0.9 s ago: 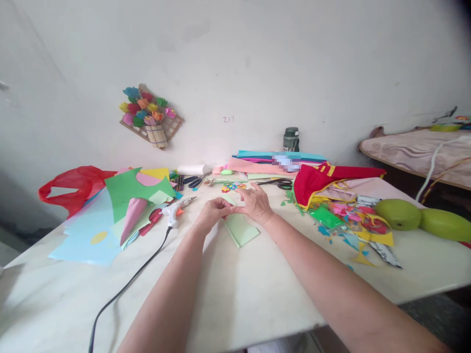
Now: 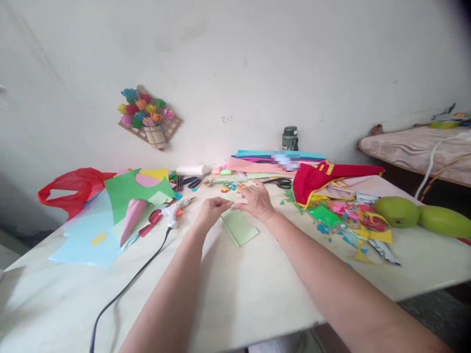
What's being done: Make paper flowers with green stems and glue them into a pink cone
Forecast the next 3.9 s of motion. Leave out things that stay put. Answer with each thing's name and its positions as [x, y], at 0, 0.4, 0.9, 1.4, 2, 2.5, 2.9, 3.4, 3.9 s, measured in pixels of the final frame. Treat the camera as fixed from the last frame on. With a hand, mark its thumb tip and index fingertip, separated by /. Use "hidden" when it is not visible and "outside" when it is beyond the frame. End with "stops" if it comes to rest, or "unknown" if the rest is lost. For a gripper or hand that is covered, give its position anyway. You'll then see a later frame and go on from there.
light green paper sheet with a rolled edge: [235, 221] [237, 222] [238, 223] [236, 220] [235, 220] [236, 221] [234, 220] [230, 217] [216, 206]
left hand: [233, 204]/[231, 207] [234, 211]/[237, 214] [235, 213]/[241, 219] [233, 201]/[236, 204] [238, 199]/[236, 205] [234, 196]/[239, 219] [211, 202]/[209, 206] [219, 208]/[215, 213] [210, 204]/[209, 206]
right hand: [232, 206]/[237, 194] [234, 211]/[239, 199] [235, 215]/[239, 204] [237, 205]/[237, 200] [244, 200]/[244, 202] [245, 199]/[246, 202] [235, 209]/[242, 206] [236, 206]/[238, 208] [241, 200]/[236, 195]

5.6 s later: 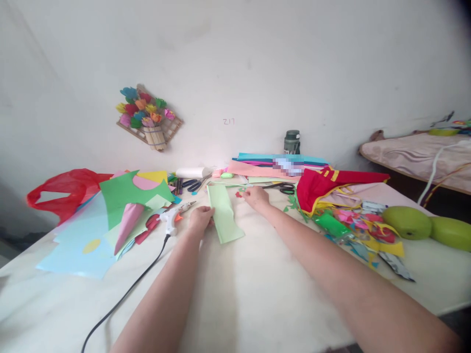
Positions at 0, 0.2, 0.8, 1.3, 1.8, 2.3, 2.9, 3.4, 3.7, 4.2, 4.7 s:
right hand: [242, 191]/[244, 196] [239, 193]/[241, 200] [239, 192]/[238, 194] [232, 187]/[228, 187] [227, 192]/[219, 192] [235, 190]/[232, 187] [232, 186]/[230, 186] unknown

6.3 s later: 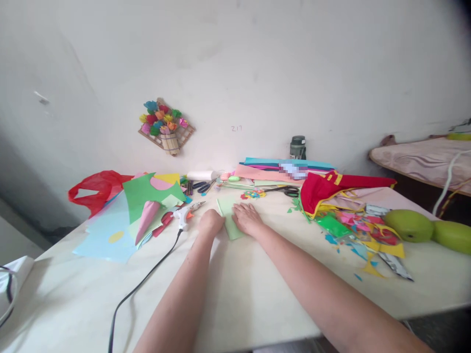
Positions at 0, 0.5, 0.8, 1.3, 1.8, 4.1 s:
left hand: [222, 218]/[219, 219] [235, 217]/[229, 208] [236, 214]/[231, 206] [239, 214]/[235, 206] [223, 206]/[223, 208] [98, 250]/[91, 247]
right hand: [233, 215]/[231, 209] [240, 208]/[240, 207] [246, 201]/[250, 204] [262, 193]/[259, 192] [262, 194]/[257, 192] [138, 255]/[128, 251]

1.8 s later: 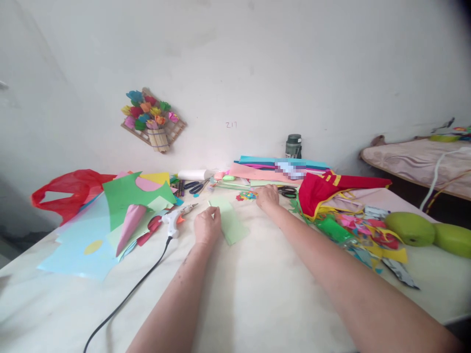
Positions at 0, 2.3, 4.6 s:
bundle of thin wooden sticks: hidden [63, 253] [51, 264]
tangled blue-purple string: hidden [53, 314] [41, 323]
left hand: [217, 210]/[218, 212] [67, 266]/[58, 263] [52, 285]/[46, 283]
right hand: [258, 195]/[254, 194] [117, 271]/[105, 266] [60, 325]/[57, 317]

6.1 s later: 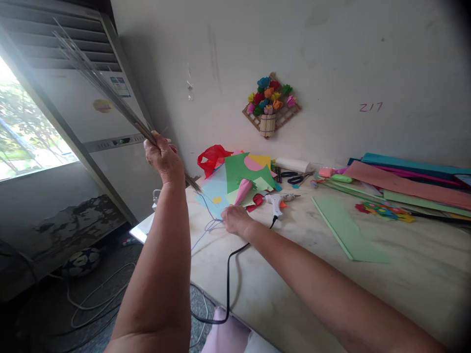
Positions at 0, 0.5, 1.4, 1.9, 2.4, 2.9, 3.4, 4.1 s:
bundle of thin wooden sticks: [171, 165] [142, 145] [192, 149] [186, 147] [184, 153] [194, 163] [208, 164] [281, 173]
tangled blue-purple string: [213, 224] [228, 220] [224, 209] [233, 204] [232, 206] [231, 214] [196, 195] [196, 195]
right hand: [227, 221]/[224, 222] [244, 211]/[240, 208] [228, 226]/[222, 229] [236, 195]/[233, 192] [222, 195]/[223, 196] [230, 213]/[227, 211] [218, 189]/[219, 193] [286, 187]/[287, 195]

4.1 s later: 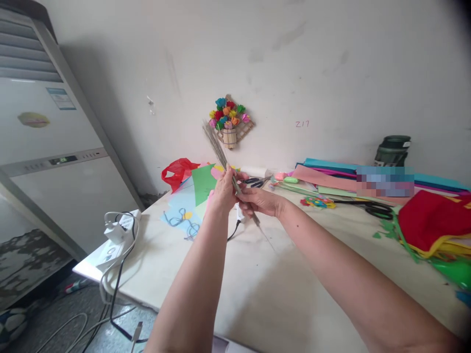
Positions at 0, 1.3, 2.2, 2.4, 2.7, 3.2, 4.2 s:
bundle of thin wooden sticks: [233, 182] [218, 192] [247, 189] [256, 190] [274, 204] [286, 212] [272, 205]
right hand: [237, 194]/[240, 201] [216, 188]/[220, 198] [245, 188]/[249, 201] [265, 201]/[265, 211] [290, 192]/[289, 197] [288, 189]/[292, 196] [286, 198]/[289, 202]

